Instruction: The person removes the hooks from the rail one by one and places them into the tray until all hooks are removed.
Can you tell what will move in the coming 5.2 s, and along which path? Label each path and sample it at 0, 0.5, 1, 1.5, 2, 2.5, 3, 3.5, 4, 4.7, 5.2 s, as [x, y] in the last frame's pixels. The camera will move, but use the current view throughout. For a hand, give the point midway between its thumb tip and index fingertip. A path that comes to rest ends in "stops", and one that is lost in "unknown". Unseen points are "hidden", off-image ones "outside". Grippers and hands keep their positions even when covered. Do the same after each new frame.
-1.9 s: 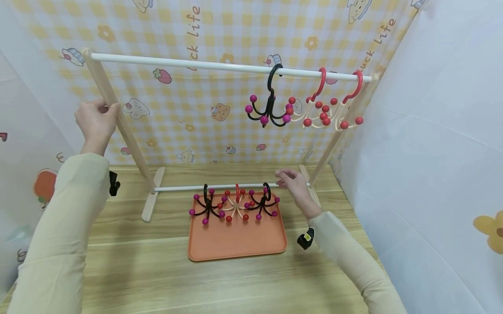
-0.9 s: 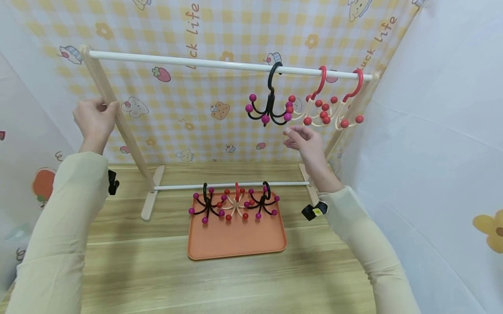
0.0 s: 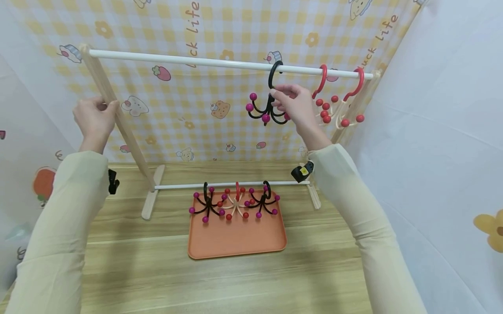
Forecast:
black hook hanger with magenta balls: [270, 103] [270, 103] [269, 103] [271, 98] [266, 101] [258, 132] [248, 156] [239, 179] [230, 201] [213, 222] [207, 232]
right hand: [270, 88] [264, 80] [267, 76] [271, 70] [265, 73] [257, 106] [246, 135] [235, 161] [225, 186] [207, 214] [199, 224]

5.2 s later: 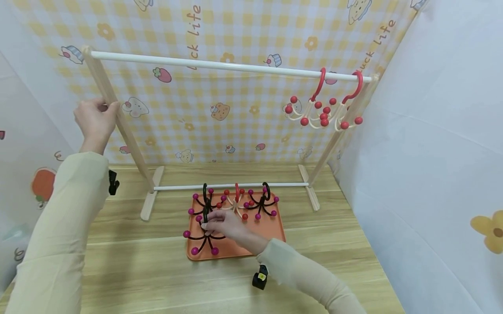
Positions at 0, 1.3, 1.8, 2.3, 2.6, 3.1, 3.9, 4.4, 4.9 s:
right hand: [199, 225] [198, 232] [215, 217] [236, 196] [247, 181] [271, 149] [312, 95] [325, 83] [317, 85]

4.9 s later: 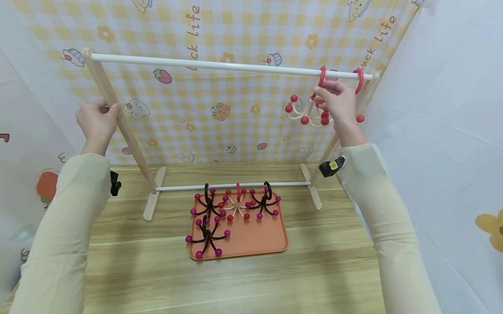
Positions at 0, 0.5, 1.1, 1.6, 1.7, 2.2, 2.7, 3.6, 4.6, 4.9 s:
cream and red hook hanger: [312, 103] [312, 103] [311, 101] [307, 100] [305, 101] [297, 118] [283, 140] [265, 177] [252, 206] [248, 215]
right hand: [316, 83] [314, 80] [316, 74] [313, 71] [312, 73] [302, 92] [287, 119] [265, 157] [250, 191] [246, 201]

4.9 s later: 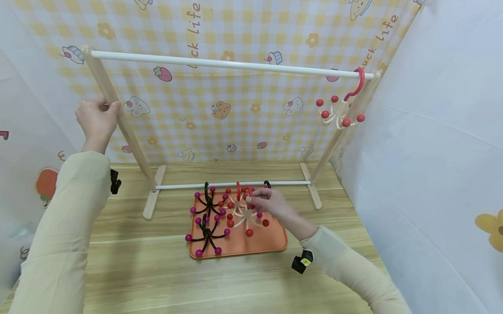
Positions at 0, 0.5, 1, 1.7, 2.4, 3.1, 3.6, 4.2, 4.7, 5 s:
cream and red hook hanger: [248, 214] [240, 226] [238, 228] stops
right hand: [246, 200] [238, 214] [234, 218] [232, 224] [239, 217] [260, 185] [276, 165] [292, 147] [310, 125] [320, 111]

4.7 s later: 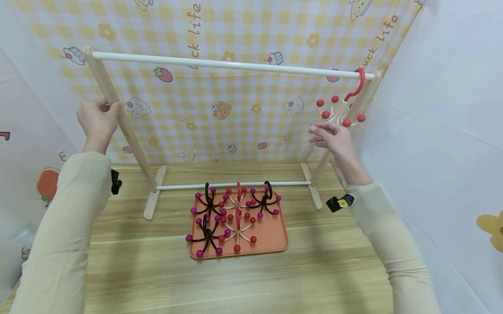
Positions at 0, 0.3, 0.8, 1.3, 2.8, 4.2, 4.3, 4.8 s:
cream and red hook hanger: [345, 105] [345, 105] [345, 105] [345, 105] [345, 100] [314, 148] [311, 155] [298, 182]
right hand: [310, 126] [320, 112] [347, 89] [370, 76] [357, 74] [324, 127] [320, 134] [307, 165]

